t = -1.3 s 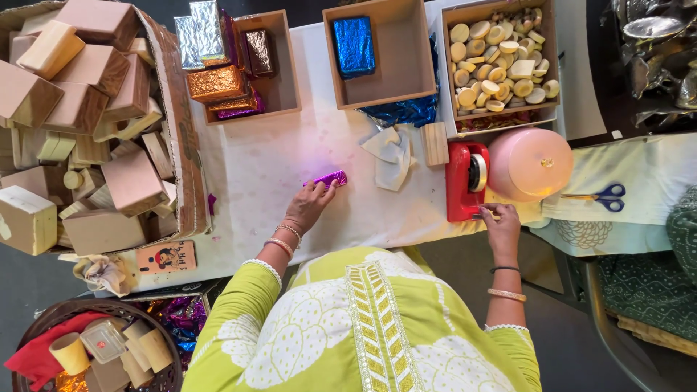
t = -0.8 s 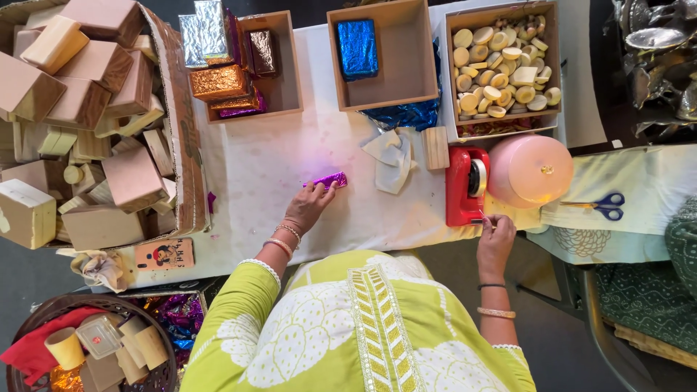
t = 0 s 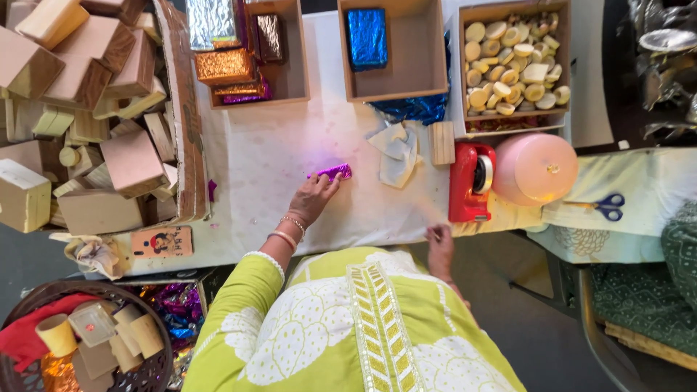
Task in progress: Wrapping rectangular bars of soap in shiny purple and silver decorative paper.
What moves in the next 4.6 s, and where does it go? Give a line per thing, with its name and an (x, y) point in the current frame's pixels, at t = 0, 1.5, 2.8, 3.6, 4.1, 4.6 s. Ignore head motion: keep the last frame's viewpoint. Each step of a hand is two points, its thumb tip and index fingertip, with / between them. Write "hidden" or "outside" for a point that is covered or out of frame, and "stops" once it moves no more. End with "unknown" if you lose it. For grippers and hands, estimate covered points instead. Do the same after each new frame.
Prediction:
left hand: (324, 189)/(337, 174) (324, 189)/(335, 175) (322, 186)/(320, 182) (317, 195)/(316, 180) (325, 179)/(323, 167) (329, 178)/(323, 163)
right hand: (427, 230)/(430, 229) (347, 180)/(338, 171) (345, 177)/(349, 164) (408, 178)/(413, 168) (517, 201)/(523, 198) (346, 178)/(341, 168)

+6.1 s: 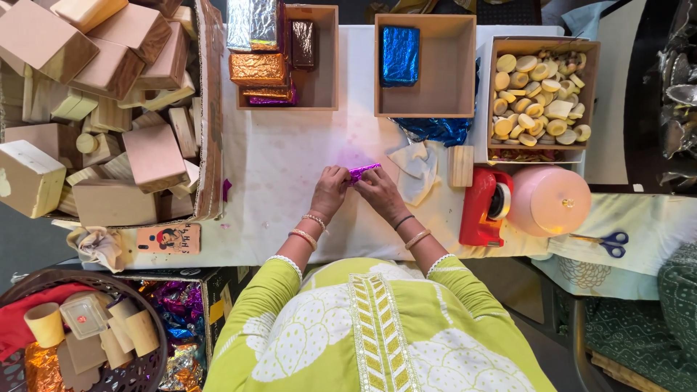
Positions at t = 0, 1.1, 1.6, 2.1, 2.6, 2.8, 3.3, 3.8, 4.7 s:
left hand: (346, 183)/(347, 176) (344, 185)/(334, 172) (344, 185)/(340, 180) (343, 189)/(344, 180) (339, 197)/(345, 179) (340, 198)/(345, 179) (339, 196)/(346, 177) (337, 199)/(345, 181) (333, 196)/(343, 177)
right hand: (359, 188)/(357, 185) (351, 180)/(352, 167) (350, 179)/(351, 169) (348, 174)/(350, 166) (349, 177)/(350, 174) (351, 178)/(351, 173) (354, 180)/(352, 175) (359, 192)/(353, 176) (459, 194)/(460, 186)

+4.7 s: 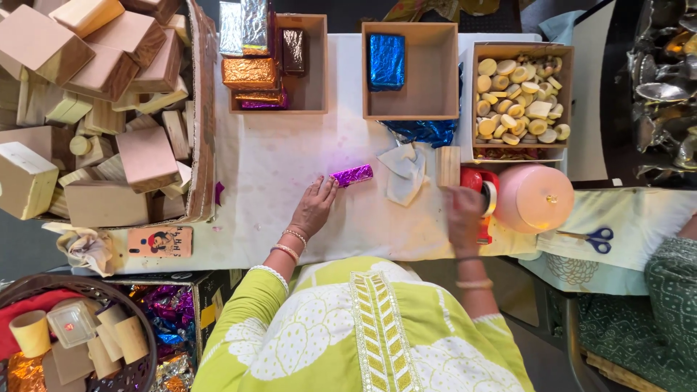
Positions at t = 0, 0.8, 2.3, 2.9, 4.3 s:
right hand: (447, 196)/(449, 188) (489, 232)/(492, 228) (466, 244)/(470, 245) (361, 187)/(363, 186) (349, 185)/(351, 173)

